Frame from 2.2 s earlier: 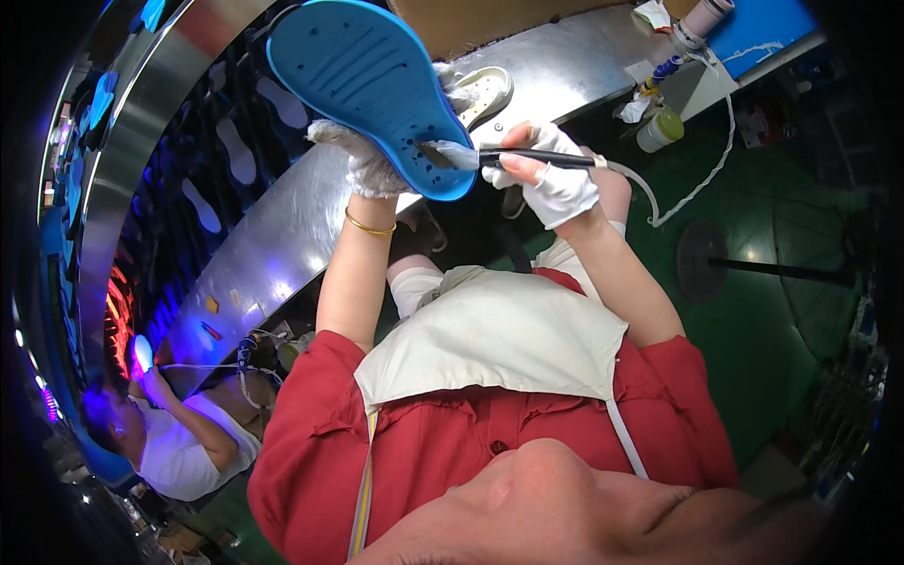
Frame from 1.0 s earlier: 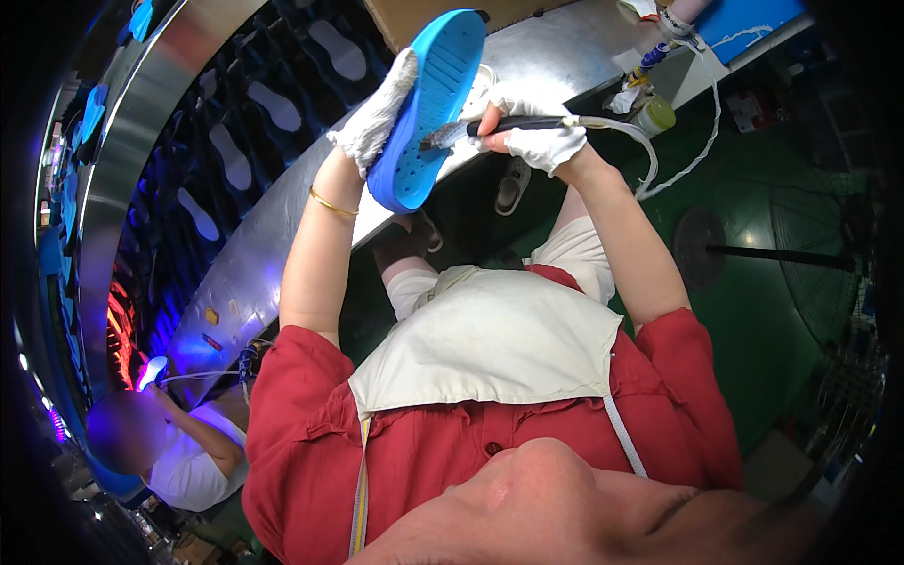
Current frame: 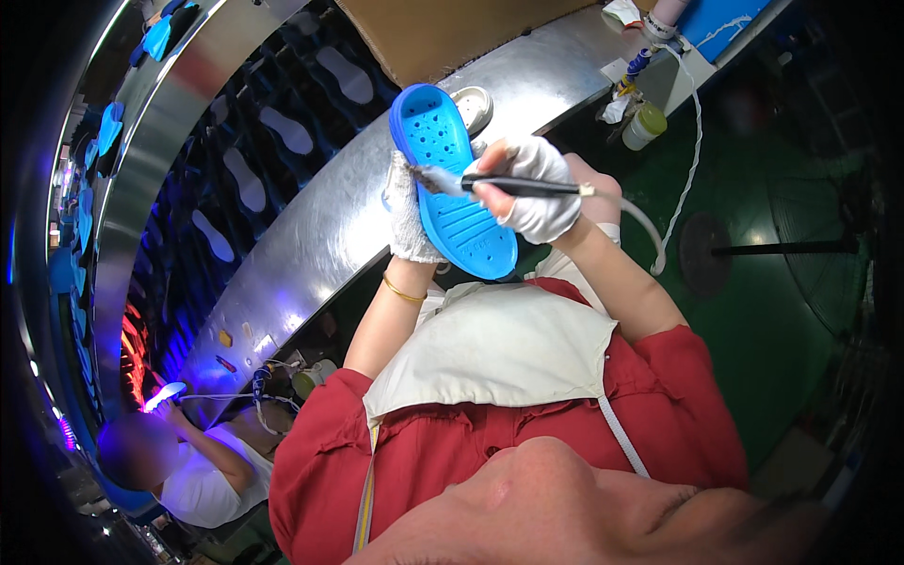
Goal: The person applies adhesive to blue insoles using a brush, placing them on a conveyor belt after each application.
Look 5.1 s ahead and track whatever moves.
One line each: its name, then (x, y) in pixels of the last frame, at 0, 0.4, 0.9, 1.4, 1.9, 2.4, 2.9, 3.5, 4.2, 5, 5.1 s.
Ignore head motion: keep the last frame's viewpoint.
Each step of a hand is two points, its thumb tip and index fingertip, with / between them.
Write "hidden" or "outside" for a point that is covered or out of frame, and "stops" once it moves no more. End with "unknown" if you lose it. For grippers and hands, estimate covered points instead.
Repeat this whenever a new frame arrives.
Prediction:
black adhesive brush with feed tube: (497, 184) (492, 184) (471, 235) (476, 214) (475, 207) (476, 239) (475, 217) (477, 187) (485, 159) (478, 179) (486, 142)
blue shoe insole: (451, 184) (435, 168) (404, 158) (399, 124) (390, 119) (382, 119) (396, 115) (449, 143) (444, 148) (386, 148) (382, 145)
left hand: (395, 156)/(442, 137) (373, 148)/(430, 123) (349, 144)/(404, 119) (359, 154)/(410, 114) (326, 151)/(393, 110) (326, 140)/(386, 113) (327, 126)/(392, 105) (401, 109)/(434, 114) (388, 120)/(441, 118) (333, 156)/(388, 125) (327, 162)/(383, 125)
right hand: (477, 193)/(482, 172) (470, 196)/(473, 174) (460, 235)/(454, 223) (463, 224)/(462, 212) (461, 223)/(462, 209) (469, 250)/(475, 242) (470, 238)/(471, 227) (475, 215)/(468, 206) (473, 179)/(469, 163) (473, 188)/(467, 187) (475, 152)/(472, 154)

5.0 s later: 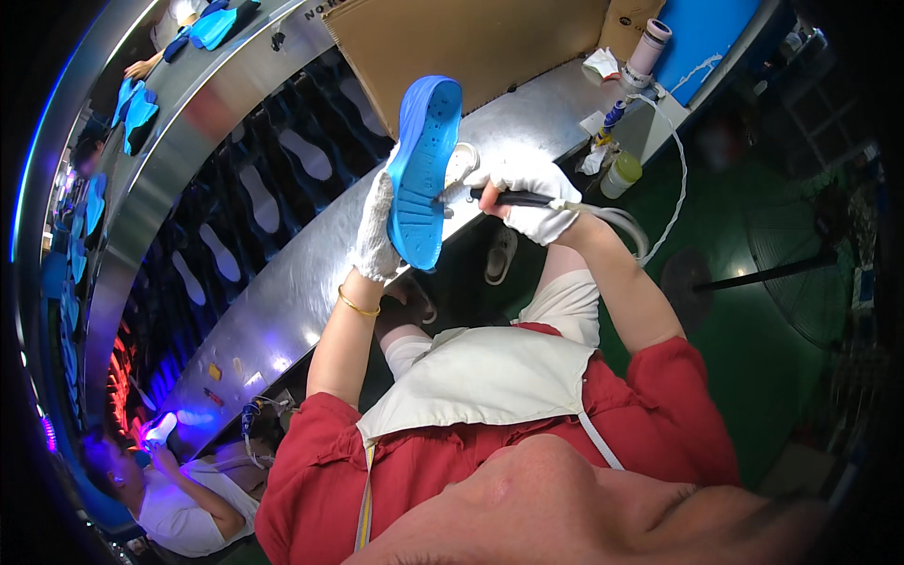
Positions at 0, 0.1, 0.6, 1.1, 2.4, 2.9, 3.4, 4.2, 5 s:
black adhesive brush with feed tube: (500, 196) (508, 165) (535, 155) (498, 195) (487, 223) (479, 273) (504, 289) (475, 265) (486, 270)
blue shoe insole: (422, 172) (420, 169) outside (205, 24) hidden hidden hidden hidden hidden
blue shoe insole: (212, 27) (212, 27) (212, 27) (212, 27) (466, 274) (447, 275) (454, 292) (367, 225) (419, 211)
left hand: (381, 173)/(421, 156) (378, 175)/(418, 155) outside (247, 13)/(242, 5) (400, 243)/(453, 213) (375, 247)/(432, 219) (407, 275)/(469, 267) (343, 231)/(389, 183) (366, 218)/(444, 176)
right hand: (495, 205)/(492, 202) (498, 174)/(497, 173) (518, 167)/(527, 157) (491, 206)/(499, 194) (467, 230)/(474, 215) (460, 284)/(459, 261) (491, 297)/(492, 288) (476, 268)/(473, 262) (487, 290)/(484, 282)

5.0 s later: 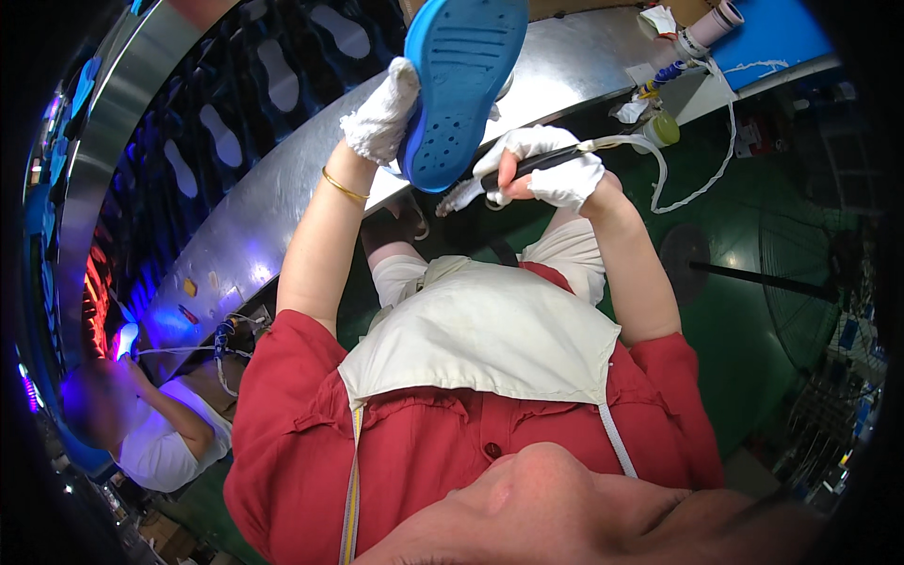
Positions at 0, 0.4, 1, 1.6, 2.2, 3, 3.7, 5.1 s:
black adhesive brush with feed tube: (511, 171) (509, 143) (541, 117) (519, 129) (479, 182) (498, 164) (488, 177) (522, 134)
blue shoe insole: (456, 82) (448, 104) (402, 64) (463, 167) (422, 132) (404, 72) (399, 61) (449, 108)
left hand: (392, 73)/(481, 60) (442, 44)/(464, 69) (349, 20)/(416, 30) (421, 121)/(464, 110) (366, 99)/(423, 83) (329, 113)/(414, 70) (320, 78)/(405, 50) (416, 73)/(457, 77)
right hand: (507, 194)/(506, 184) (502, 168)/(500, 161) (530, 137)/(529, 127) (489, 134)/(500, 118) (475, 190)/(473, 170) (481, 168)/(485, 165) (469, 189)/(472, 181) (503, 159)/(504, 141)

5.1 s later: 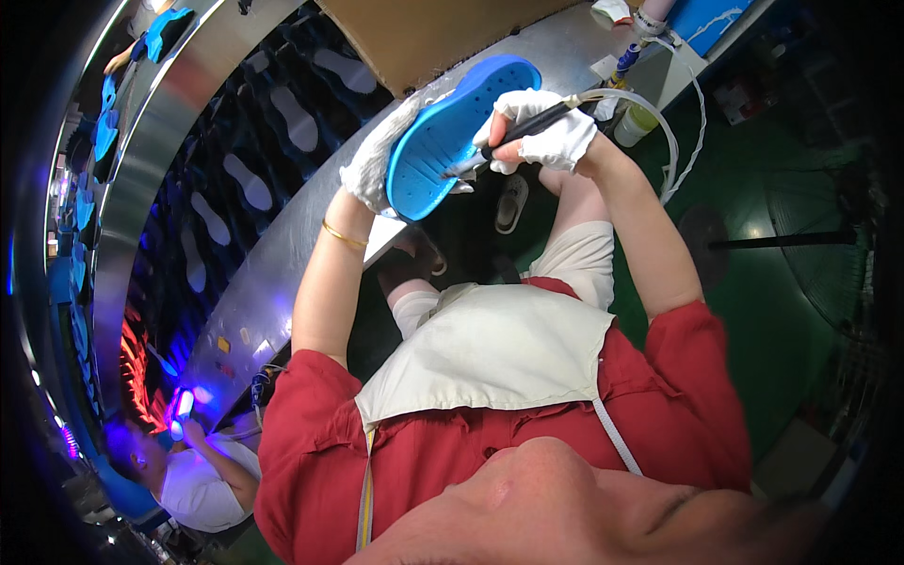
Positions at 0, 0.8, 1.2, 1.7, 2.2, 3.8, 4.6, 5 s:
black adhesive brush with feed tube: (508, 137) (485, 128) (496, 83) (529, 108) (487, 156) (428, 226) (429, 245) (445, 199)
blue shoe insole: (452, 136) (413, 125) (396, 108) outside hidden hidden hidden hidden
blue shoe insole: (167, 31) (167, 31) (167, 31) (167, 31) (157, 16) (400, 225) (357, 181) (313, 164)
left hand: (413, 106)/(448, 104) (363, 125)/(422, 115) (337, 117)/(405, 107) outside (166, 33)/(152, 30) (319, 187)/(384, 157) (315, 191)/(380, 146) (258, 203)/(339, 114)
right hand: (498, 161)/(496, 146) (480, 134)/(480, 127) (487, 96)/(485, 87) (507, 122)/(520, 109) (475, 168)/(480, 157) (416, 246)/(414, 230) (420, 246)/(426, 241) (437, 212)/(434, 205)

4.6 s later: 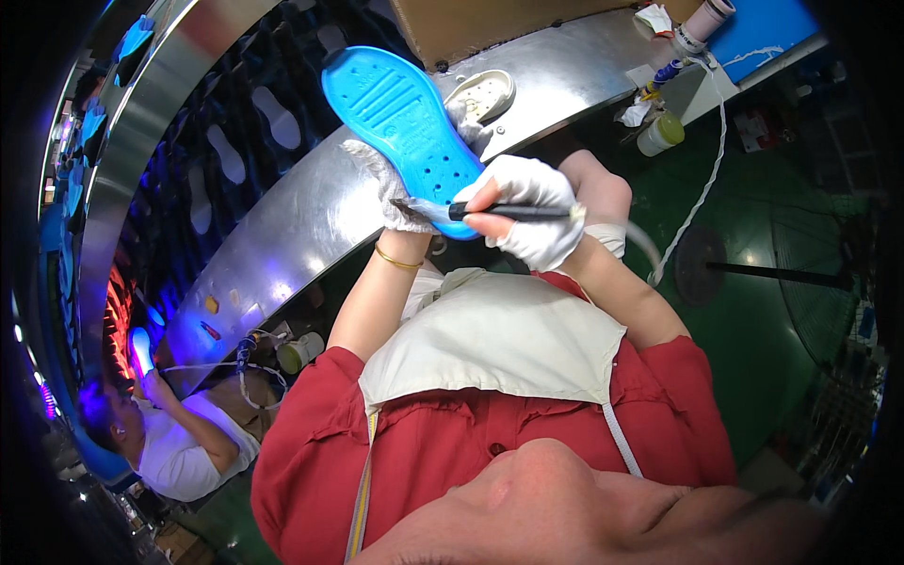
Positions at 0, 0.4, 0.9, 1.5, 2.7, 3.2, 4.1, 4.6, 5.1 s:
black adhesive brush with feed tube: (487, 210) (510, 167) (512, 173) (514, 168) (528, 134) (506, 172) (495, 203) (511, 162) (513, 178)
blue shoe insole: (407, 138) (371, 113) (425, 94) (457, 107) (484, 172) (448, 141) (437, 90) (419, 86) (440, 81)
left hand: (365, 141)/(436, 107) (307, 144)/(410, 67) (329, 119)/(448, 61) (462, 54)/(472, 73) (440, 138)/(482, 125) (391, 117)/(448, 95) (377, 119)/(440, 86) (346, 110)/(423, 73) (361, 83)/(437, 68)
right hand: (477, 210)/(485, 205) (501, 179)/(498, 172) (504, 190)/(503, 181) (512, 188)/(507, 180) (511, 138)/(520, 124) (493, 190)/(490, 169) (483, 200)/(486, 190) (492, 179)/(489, 171) (507, 198)/(506, 185)

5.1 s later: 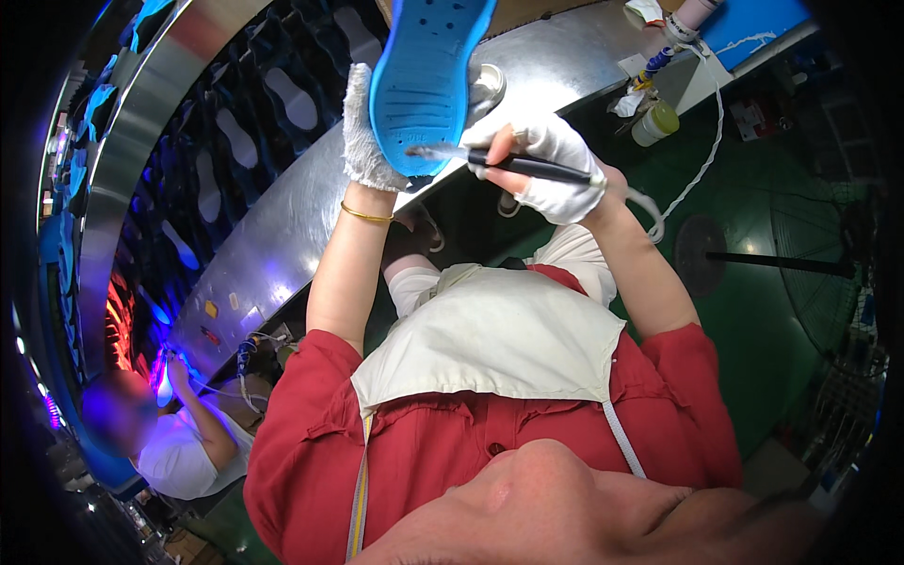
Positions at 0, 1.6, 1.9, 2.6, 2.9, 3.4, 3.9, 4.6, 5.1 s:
black adhesive brush with feed tube: (500, 160) (581, 78) (563, 95) (515, 121) (515, 127) (483, 141) (458, 179) (497, 226) (475, 191)
blue shoe insole: (425, 68) outside hidden hidden hidden hidden hidden hidden hidden
blue shoe insole: hidden (135, 10) (135, 10) (107, 40) (249, 184) (433, 216) (433, 196) (451, 207) (366, 141)
left hand: (347, 72)/(423, 56) outside unknown
right hand: (495, 181)/(493, 166) (571, 86)/(577, 74) (543, 104)/(552, 93) (497, 133)/(500, 122) (493, 136)/(501, 124) (461, 150)/(471, 130) (444, 182)/(442, 162) (482, 233)/(485, 225) (461, 204)/(463, 193)

